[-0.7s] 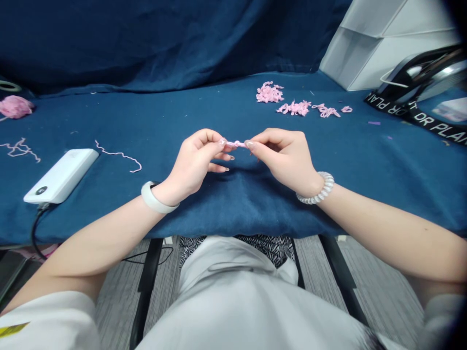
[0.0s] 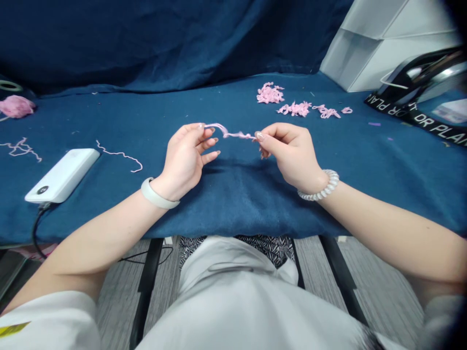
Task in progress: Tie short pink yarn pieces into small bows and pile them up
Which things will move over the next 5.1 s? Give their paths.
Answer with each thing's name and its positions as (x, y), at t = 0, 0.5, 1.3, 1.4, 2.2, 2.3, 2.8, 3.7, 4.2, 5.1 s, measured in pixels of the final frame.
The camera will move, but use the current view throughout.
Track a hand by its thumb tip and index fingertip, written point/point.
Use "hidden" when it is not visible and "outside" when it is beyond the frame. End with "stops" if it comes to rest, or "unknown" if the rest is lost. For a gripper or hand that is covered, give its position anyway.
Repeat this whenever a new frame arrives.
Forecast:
short pink yarn piece: (231, 134) (230, 117) (265, 130) (274, 139) (263, 156) (260, 160) (232, 153) (240, 154) (240, 155) (239, 162)
left hand: (207, 128)/(204, 131) (188, 110)/(195, 116) (222, 143)/(218, 137) (230, 157)/(230, 151) (252, 165)/(249, 168) (242, 164)/(240, 168) (227, 153)/(225, 145) (240, 153)/(243, 143) (240, 154)/(244, 153) (238, 150)/(240, 149)
right hand: (254, 136)/(259, 147) (275, 121)/(280, 130) (330, 86)/(345, 96) (338, 86)/(352, 93) (258, 131)/(260, 119) (251, 135)/(256, 136) (234, 159)/(240, 163) (238, 151)/(243, 156) (238, 151)/(242, 156) (233, 154)/(239, 159)

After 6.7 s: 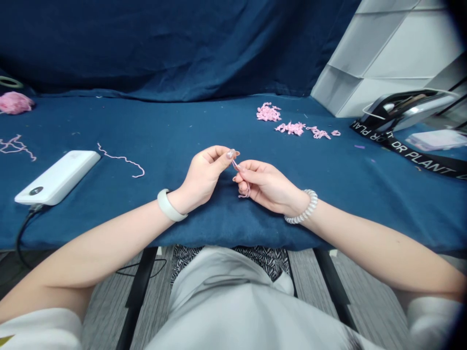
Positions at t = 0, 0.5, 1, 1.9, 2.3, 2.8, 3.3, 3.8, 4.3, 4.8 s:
short pink yarn piece: (239, 173) (233, 169) (231, 180) (231, 193) (231, 192) (225, 166) (223, 164) (222, 175) (233, 185) (237, 183)
left hand: (236, 152)/(235, 157) (232, 146)/(224, 155) (234, 144)/(221, 152) (246, 165)/(238, 155) (249, 167)/(245, 167) (236, 152)/(231, 153) (223, 138)/(220, 147) (217, 143)/(219, 148) (242, 165)/(236, 168) (245, 169)/(237, 172)
right hand: (237, 171)/(239, 172) (232, 178)/(233, 184) (243, 179)/(244, 186) (238, 172)/(232, 168) (246, 164)/(245, 172) (236, 168)/(233, 180) (220, 189)/(231, 197) (241, 176)/(243, 184) (244, 176)/(250, 191) (249, 176)/(249, 179)

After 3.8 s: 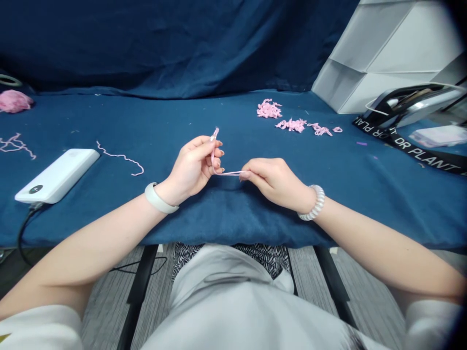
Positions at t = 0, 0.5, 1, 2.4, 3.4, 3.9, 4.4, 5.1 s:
short pink yarn piece: (221, 172) (232, 183) (237, 181) (241, 182) (241, 182) (242, 181) (241, 183) (242, 179)
left hand: (217, 140)/(218, 145) (241, 163)/(236, 165) (244, 166)/(236, 169) (254, 180)/(243, 184) (251, 176)/(245, 183) stops
right hand: (241, 174)/(242, 181) (243, 173)/(250, 189) (248, 173)/(249, 176) (249, 165)/(251, 168) (248, 167)/(252, 174) (247, 164)/(251, 171) (245, 170)/(250, 176) (247, 160)/(252, 173)

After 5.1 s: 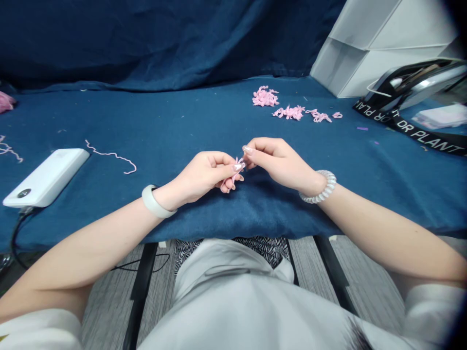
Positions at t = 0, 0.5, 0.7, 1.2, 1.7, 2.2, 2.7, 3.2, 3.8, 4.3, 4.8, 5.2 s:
short pink yarn piece: (237, 172) (238, 170) (238, 170) (238, 173) (233, 184) (235, 187) (242, 175) (242, 161) (246, 185) (245, 189) (235, 152) (234, 153)
left hand: (244, 169)/(239, 176) (246, 166)/(241, 173) (246, 170)/(242, 175) (249, 176)/(241, 180) (250, 177)/(239, 180) (245, 185)/(247, 186) (249, 180)/(242, 182) (241, 168)/(247, 163) (242, 194)/(245, 193) (243, 197)/(244, 200) (235, 168)/(242, 169) (236, 155)/(235, 151)
right hand: (241, 152)/(247, 165) (240, 157)/(247, 164) (240, 157)/(247, 165) (238, 162)/(245, 167) (237, 173)/(231, 177) (235, 165)/(244, 174) (245, 167)/(251, 168) (251, 151)/(257, 155) (236, 159)/(250, 173) (235, 165)/(249, 176) (232, 156)/(240, 167) (237, 150)/(244, 163)

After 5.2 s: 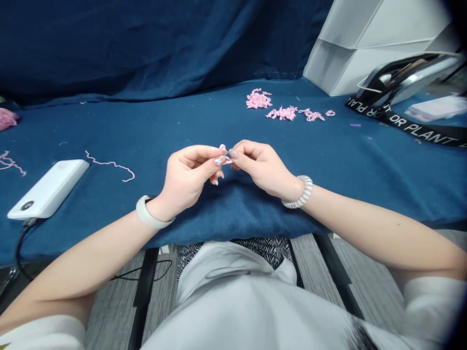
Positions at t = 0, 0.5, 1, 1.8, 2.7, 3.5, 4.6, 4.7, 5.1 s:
short pink yarn piece: (225, 157) (230, 161) (230, 171) (231, 187) (234, 184) (233, 173) stops
left hand: (226, 160)/(226, 156) (232, 163)/(223, 163) (236, 168)/(229, 170) (238, 190)/(233, 184) (237, 180)/(227, 178) (236, 172)/(220, 174) stops
right hand: (226, 155)/(237, 166) (232, 154)/(240, 164) (234, 163)/(239, 167) (226, 182)/(232, 183) (227, 170)/(238, 188) (229, 162)/(238, 177) (232, 165)/(239, 173) (233, 163)/(238, 171) (235, 169)/(241, 176)

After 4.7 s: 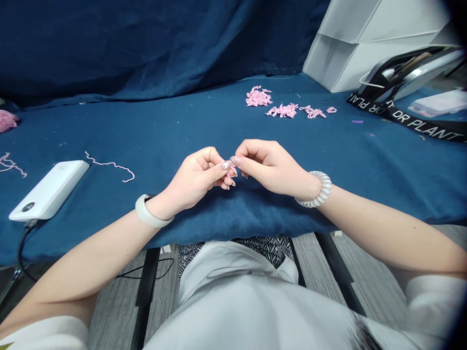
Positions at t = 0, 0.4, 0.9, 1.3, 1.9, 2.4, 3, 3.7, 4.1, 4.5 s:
short pink yarn piece: (232, 168) (230, 170) (231, 173) (228, 172) (229, 182) (231, 188) (231, 205) (226, 194) (227, 198) (228, 180)
left hand: (236, 165)/(222, 171) (238, 167)/(222, 172) (237, 172)/(220, 175) (230, 169)/(214, 173) (232, 183)/(221, 184) (236, 185)/(228, 187) (233, 170)/(229, 174) (232, 167)/(224, 171) (224, 162)/(226, 173) (231, 178)/(228, 177)
right hand: (233, 161)/(239, 170) (235, 168)/(241, 175) (234, 178)/(246, 182) (236, 179)/(237, 181) (237, 183)/(235, 185) (237, 188)/(238, 191) (234, 204)/(234, 207) (232, 193)/(234, 198) (231, 198)/(233, 203) (229, 181)/(237, 187)

